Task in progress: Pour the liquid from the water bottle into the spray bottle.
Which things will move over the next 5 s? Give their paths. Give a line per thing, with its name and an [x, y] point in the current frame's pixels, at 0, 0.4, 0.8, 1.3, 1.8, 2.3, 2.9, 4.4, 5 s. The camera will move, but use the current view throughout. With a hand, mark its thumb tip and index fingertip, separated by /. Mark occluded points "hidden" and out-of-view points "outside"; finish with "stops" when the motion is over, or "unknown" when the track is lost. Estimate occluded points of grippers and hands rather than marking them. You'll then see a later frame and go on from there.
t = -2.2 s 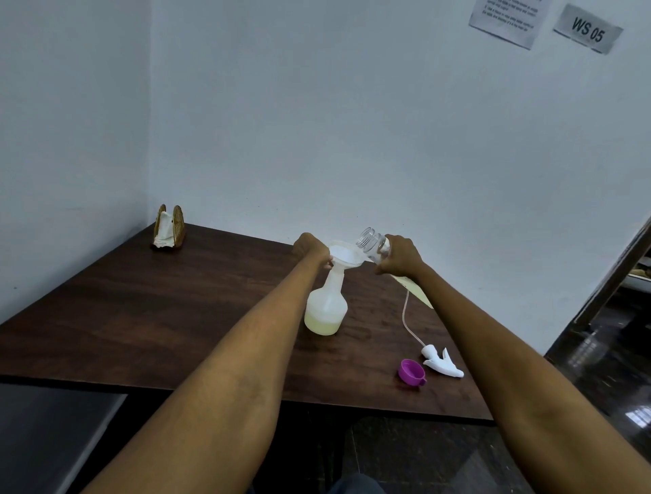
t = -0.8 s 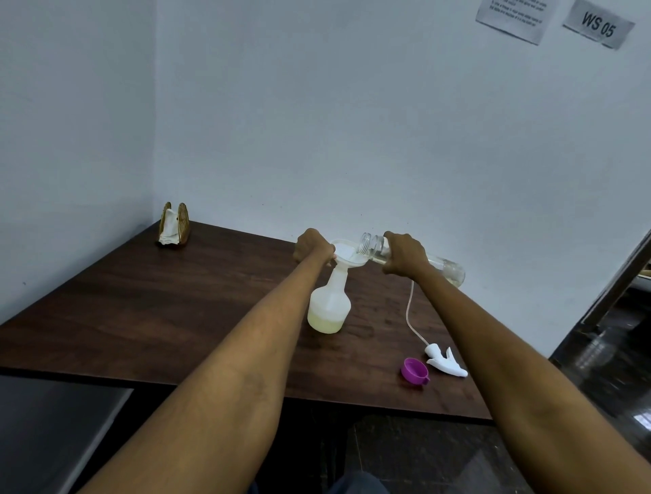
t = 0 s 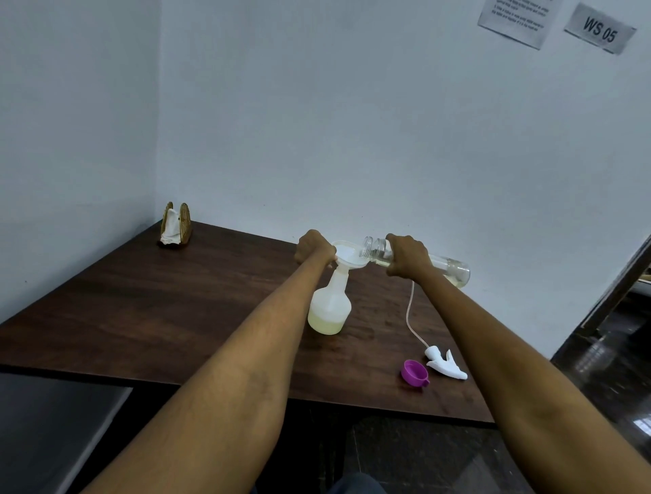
clear plastic water bottle: [416, 262] [417, 262] [418, 261] [412, 264] [404, 270] [401, 270] [402, 268] [399, 275] [350, 311]
white plastic funnel: [350, 257] [350, 257] [350, 257] [350, 257] [347, 256] [351, 250] [350, 257] [350, 258] [337, 254]
left hand: [330, 252]/[330, 253] [330, 253]/[329, 255] [331, 253]/[328, 253] [330, 253]/[330, 254] [326, 255]/[330, 262] [331, 247]/[334, 257] [331, 250]/[332, 254] [326, 239]/[322, 263] [306, 304]/[306, 313]
right hand: [392, 268]/[392, 249] [393, 267]/[392, 251] [395, 265]/[394, 250] [388, 269]/[390, 253] [379, 270]/[384, 254] [376, 269]/[383, 254] [380, 264]/[386, 253] [379, 263]/[386, 251] [330, 291]/[333, 284]

